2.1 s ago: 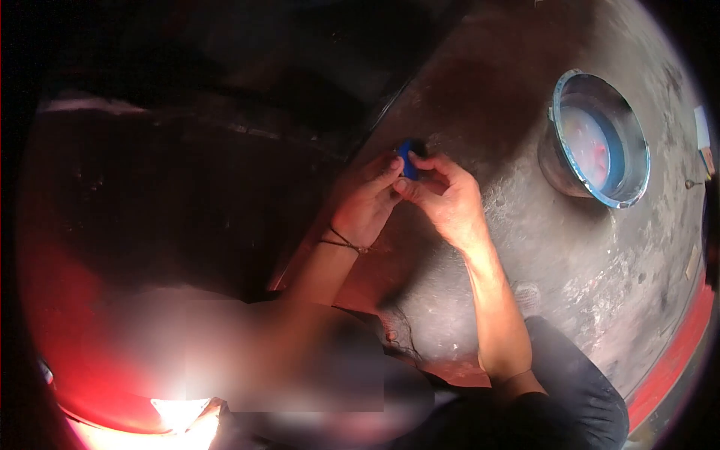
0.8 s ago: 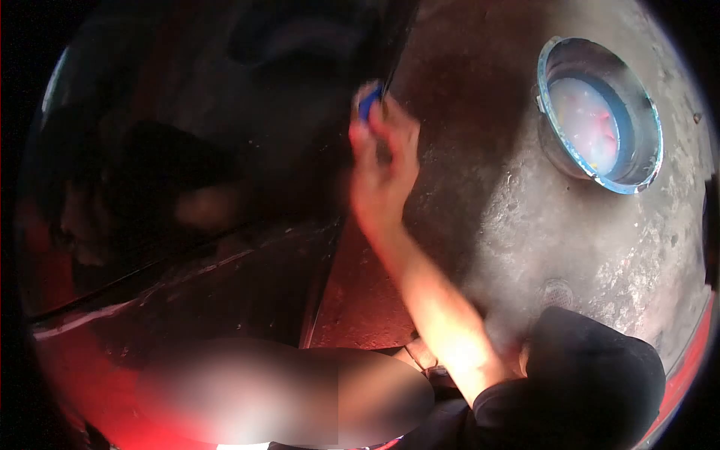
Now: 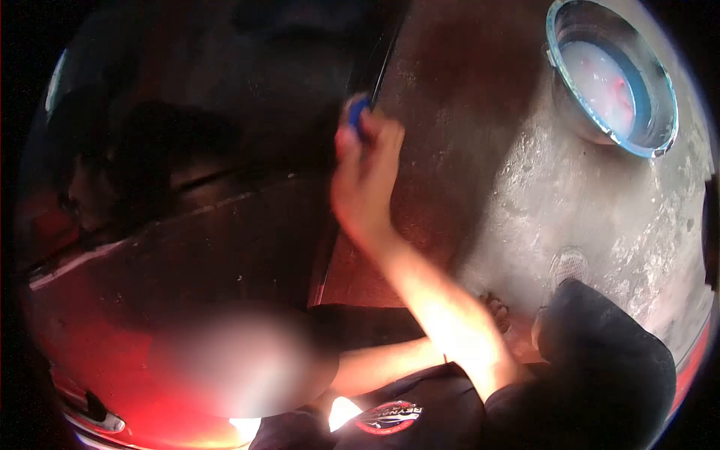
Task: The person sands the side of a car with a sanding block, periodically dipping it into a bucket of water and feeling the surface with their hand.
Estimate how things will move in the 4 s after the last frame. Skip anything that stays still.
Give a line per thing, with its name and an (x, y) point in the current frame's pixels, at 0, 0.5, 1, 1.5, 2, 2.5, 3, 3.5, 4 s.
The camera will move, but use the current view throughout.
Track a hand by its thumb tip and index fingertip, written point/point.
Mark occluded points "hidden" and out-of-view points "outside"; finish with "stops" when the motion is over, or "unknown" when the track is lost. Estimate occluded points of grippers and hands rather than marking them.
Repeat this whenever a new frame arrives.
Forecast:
blue sanding block with grey sandpaper: (358, 114) (360, 116) (353, 97) (331, 75) (178, 142) (41, 183) (74, 126) (358, 162) (347, 45)
left hand: (496, 335)/(505, 321) (486, 333)/(496, 319) (483, 331)/(492, 316) (487, 328)/(495, 316) (483, 317)/(488, 301) (497, 316)/(501, 298) (482, 359)/(489, 334) (484, 361)/(494, 334) (490, 355)/(491, 336)
right hand: (355, 111)/(368, 102) (347, 128)/(361, 118) (344, 110)/(361, 90) (324, 115)/(334, 89) (213, 162)/(178, 164) (96, 184)/(56, 180) (118, 137)/(86, 116) (357, 182)/(354, 156) (336, 78)/(346, 49)

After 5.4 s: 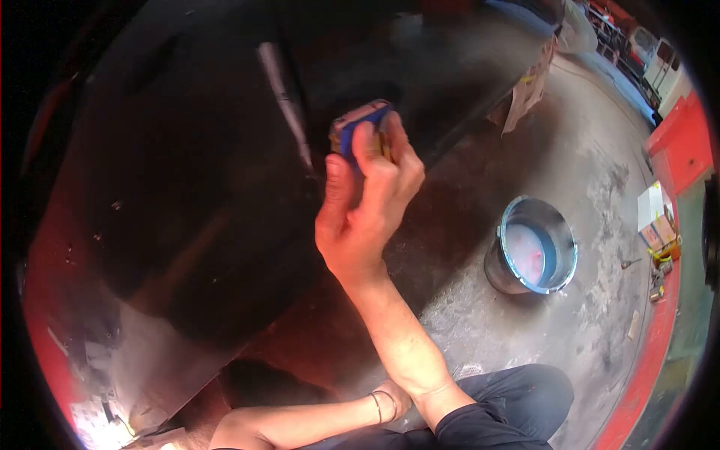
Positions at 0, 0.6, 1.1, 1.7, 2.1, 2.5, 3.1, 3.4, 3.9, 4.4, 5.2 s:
blue sanding block with grey sandpaper: (361, 132) (439, 151) (435, 163) (463, 151) (479, 129) (479, 132) (471, 148) (466, 152) (450, 163) (419, 193) (384, 229)
left hand: (400, 406)/(405, 401) (394, 408)/(400, 399) (391, 379)/(396, 366) unknown
right hand: (360, 144)/(390, 115) (430, 155)/(446, 145) (424, 175)/(440, 161) (458, 152)/(468, 146) (477, 135)/(485, 129) (473, 137)/(481, 132) (472, 148)/(474, 144) (463, 153)/(464, 151) (444, 167)/(448, 165) (410, 200)/(416, 197) (378, 228)/(382, 227)

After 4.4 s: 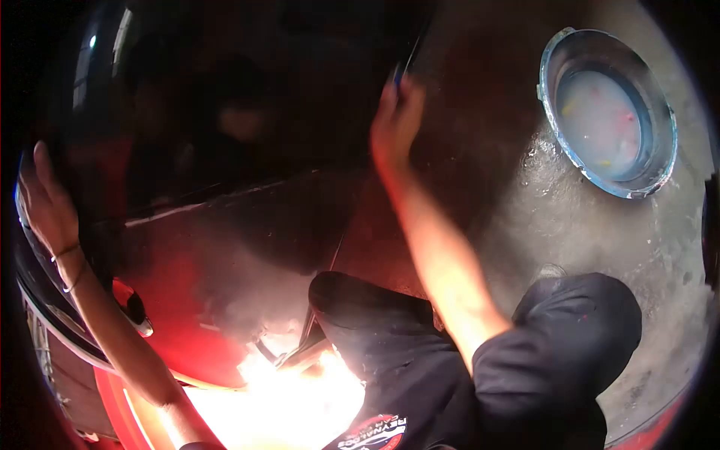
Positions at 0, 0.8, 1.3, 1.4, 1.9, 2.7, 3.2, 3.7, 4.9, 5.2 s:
blue sanding block with grey sandpaper: (398, 82) (379, 138) (366, 142) (387, 94) outside (358, 163) (369, 152) (445, 159) hidden hidden
right hand: (388, 96)/(398, 87) (368, 142)/(378, 136) (359, 143)/(371, 128) (374, 111)/(386, 95) (389, 20)/(403, 0) (348, 159)/(363, 143) (355, 163)/(369, 150) (443, 164)/(450, 153) unknown

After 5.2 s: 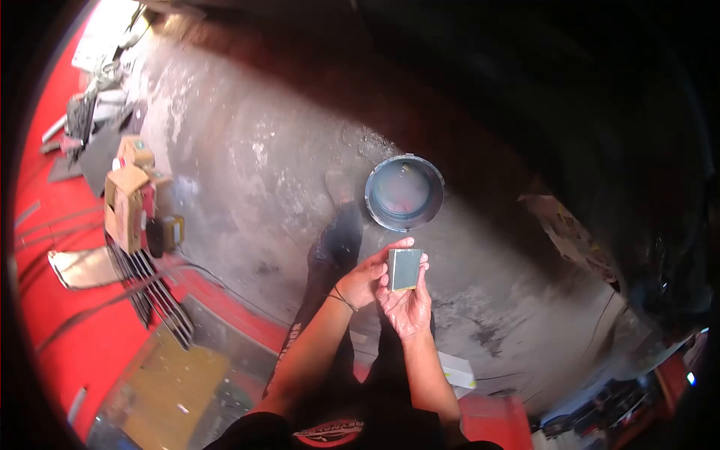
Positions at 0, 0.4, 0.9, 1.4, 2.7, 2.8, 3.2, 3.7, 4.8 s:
blue sanding block with grey sandpaper: (405, 269) (389, 223) (388, 113) (358, 124) (406, 107) (410, 99) (432, 86) (387, 62) (386, 63)
left hand: (385, 265)/(410, 241) (374, 220)/(382, 209) (378, 111)/(379, 105) (348, 128)/(355, 121) (403, 103)/(401, 100) (409, 94)/(403, 91) (437, 84)/(420, 80) (393, 58)/(381, 59) (384, 58)/(384, 58)
right hand: (425, 267)/(409, 255) (410, 228)/(393, 239) (430, 203)/(432, 201) (427, 164)/(428, 167) (507, 118)/(484, 98) (538, 136)/(529, 114) (598, 191)/(608, 179) (578, 185)/(606, 180) (446, 167)/(456, 159)

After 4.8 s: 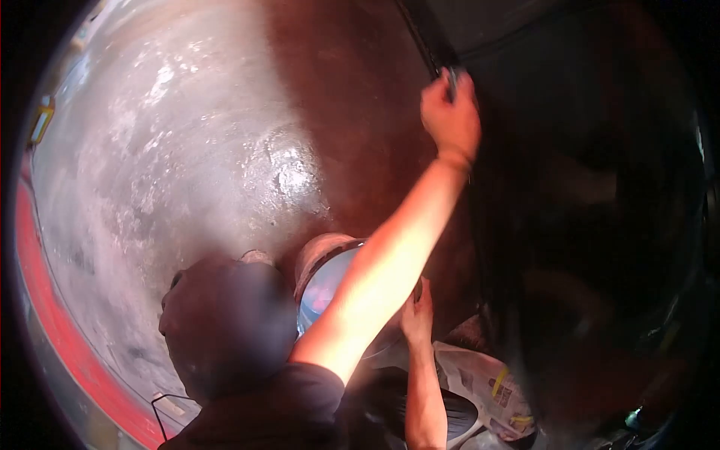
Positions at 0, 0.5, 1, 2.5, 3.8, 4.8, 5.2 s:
blue sanding block with grey sandpaper: (451, 83) (462, 104) (487, 147) (483, 238) (467, 148) (456, 87) (454, 63)
left hand: (461, 74)/(452, 74) (476, 99)/(468, 107) (504, 144)/(500, 147) (488, 240)/(483, 224) (478, 149)/(479, 149) (469, 93)/(468, 80) (464, 66)/(463, 58)
right hand: (405, 285)/(417, 275) (442, 345)/(448, 334) (433, 333)/(435, 323) (418, 322)/(420, 316) (417, 328)/(416, 316) (419, 327)/(421, 311) (419, 327)/(419, 310)

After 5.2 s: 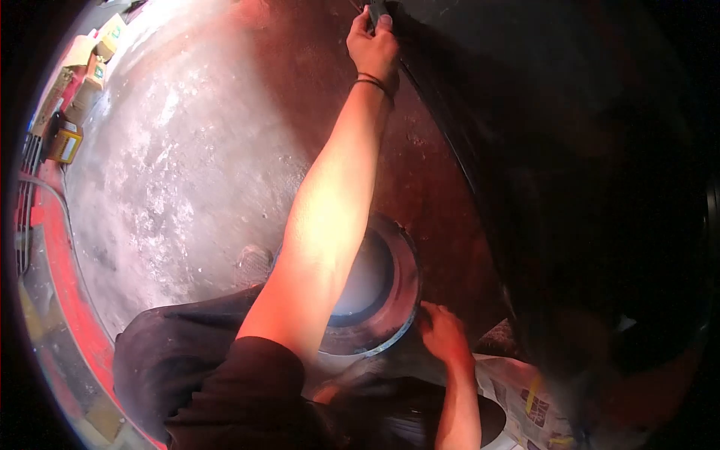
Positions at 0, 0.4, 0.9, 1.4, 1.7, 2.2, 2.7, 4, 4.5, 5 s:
blue sanding block with grey sandpaper: (377, 15) (435, 99) (488, 207) (522, 259) (444, 68) (233, 100) (260, 118) (281, 128) (268, 133) (272, 134)
left hand: (385, 12)/(385, 8) (448, 109)/(435, 89) (500, 220)/(485, 188) (519, 286)/(512, 247) (474, 89)/(439, 39) (233, 110)/(225, 95) (261, 128)/(257, 122) (273, 137)/(271, 133) (261, 144)/(261, 141) (268, 141)/(263, 141)
right hand: (422, 322)/(424, 303) (423, 314)/(424, 296) (423, 322)/(420, 311) (429, 312)/(431, 297) (395, 299)/(398, 284) (356, 332)/(361, 320) (366, 267)/(362, 268) (414, 104)/(405, 57) (393, 79)/(387, 40) (432, 137)/(420, 96)

